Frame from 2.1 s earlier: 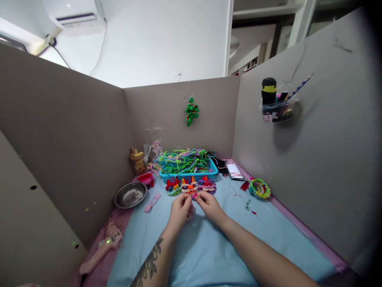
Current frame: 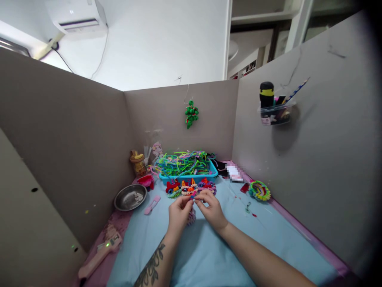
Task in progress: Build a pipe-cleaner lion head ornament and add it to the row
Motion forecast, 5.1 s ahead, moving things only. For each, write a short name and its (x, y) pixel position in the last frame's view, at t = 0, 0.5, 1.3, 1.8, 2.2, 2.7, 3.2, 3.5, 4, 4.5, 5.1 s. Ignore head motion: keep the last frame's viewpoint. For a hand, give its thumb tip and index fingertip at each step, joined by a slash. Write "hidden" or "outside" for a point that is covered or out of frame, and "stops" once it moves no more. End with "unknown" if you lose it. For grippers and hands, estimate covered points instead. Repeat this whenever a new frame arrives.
left hand: (193, 201)/(192, 199) (195, 202)/(191, 201) (196, 203)/(194, 204) (194, 200)/(191, 201) (194, 201)/(190, 202) (194, 201)/(190, 201) (193, 200)/(191, 200) (196, 202)/(196, 207) (196, 202)/(195, 206) (194, 200)/(194, 206) (194, 202)/(194, 199)
right hand: (197, 200)/(194, 200) (198, 200)/(196, 201) (196, 199)/(199, 194) (197, 199)/(201, 191) (196, 201)/(200, 193) (196, 199)/(199, 193) (198, 196)/(202, 190) (197, 198)/(200, 192) (197, 198)/(200, 192) (197, 198)/(198, 192) (196, 197)/(198, 202)

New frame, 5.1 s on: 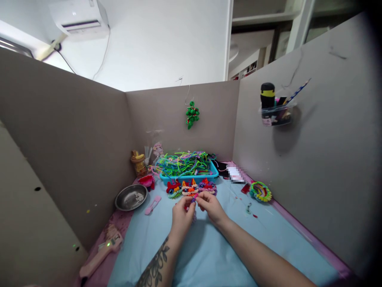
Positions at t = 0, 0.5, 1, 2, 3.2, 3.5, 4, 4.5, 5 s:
left hand: (195, 202)/(194, 200) (193, 200)/(192, 202) (194, 201)/(194, 206) (197, 202)/(195, 201) (194, 201)/(193, 208) (195, 203)/(194, 210) (195, 199)/(198, 205) (196, 202)/(194, 198) (196, 202)/(195, 200)

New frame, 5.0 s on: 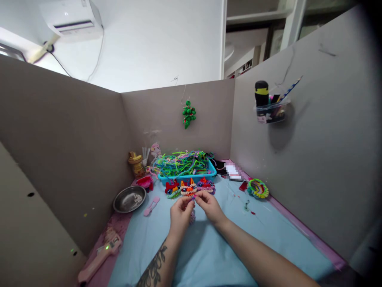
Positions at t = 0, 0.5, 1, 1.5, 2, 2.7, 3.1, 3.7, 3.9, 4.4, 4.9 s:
left hand: (194, 201)/(193, 200) (195, 202)/(194, 203) (197, 204)/(198, 206) (197, 202)/(196, 204) (194, 199)/(193, 205) (194, 201)/(193, 206) (192, 202)/(192, 202) (196, 201)/(196, 204) (196, 202)/(196, 205) (194, 200)/(195, 204) (194, 202)/(193, 207)

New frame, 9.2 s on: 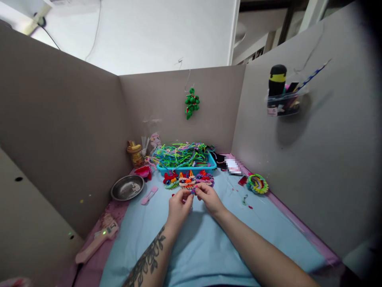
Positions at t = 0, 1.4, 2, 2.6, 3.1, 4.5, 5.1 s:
small purple, blue and pink pipe-cleaner piece: (193, 191) (197, 190) (190, 198) (182, 194) (182, 197) (185, 191) (190, 189)
pink hot glue gun: (102, 235) (102, 235) (102, 235) (100, 238) (103, 235) hidden (186, 228)
left hand: (192, 195)/(192, 195) (185, 186)/(191, 190) (117, 206)/(111, 204) (95, 235)/(96, 231) (101, 233)/(100, 228) unknown
right hand: (195, 189)/(194, 191) (199, 185)/(200, 189) (192, 193)/(192, 196) (180, 191)/(180, 193) (181, 193)/(181, 195) (186, 186)/(186, 188) (192, 185)/(193, 184)

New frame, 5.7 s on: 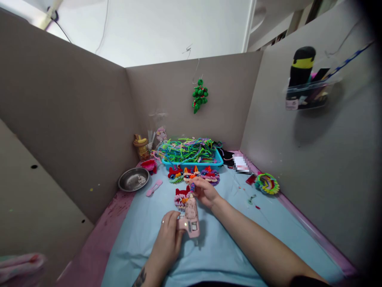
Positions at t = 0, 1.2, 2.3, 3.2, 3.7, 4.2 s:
small purple, blue and pink pipe-cleaner piece: (193, 187) (192, 188) (193, 188) (186, 191) (185, 194) (186, 190)
pink hot glue gun: (187, 222) (187, 222) (189, 222) (114, 213) (114, 212) (119, 211)
left hand: (179, 229)/(181, 214) (180, 230)/(182, 218) (179, 230)/(181, 215) (108, 218)/(105, 213) (111, 216)/(107, 214) (126, 204)/(123, 195)
right hand: (193, 183)/(194, 183) (194, 183)/(194, 183) (194, 184)/(194, 184) (187, 185)/(186, 189) (185, 189)/(183, 193) (187, 183)/(184, 183)

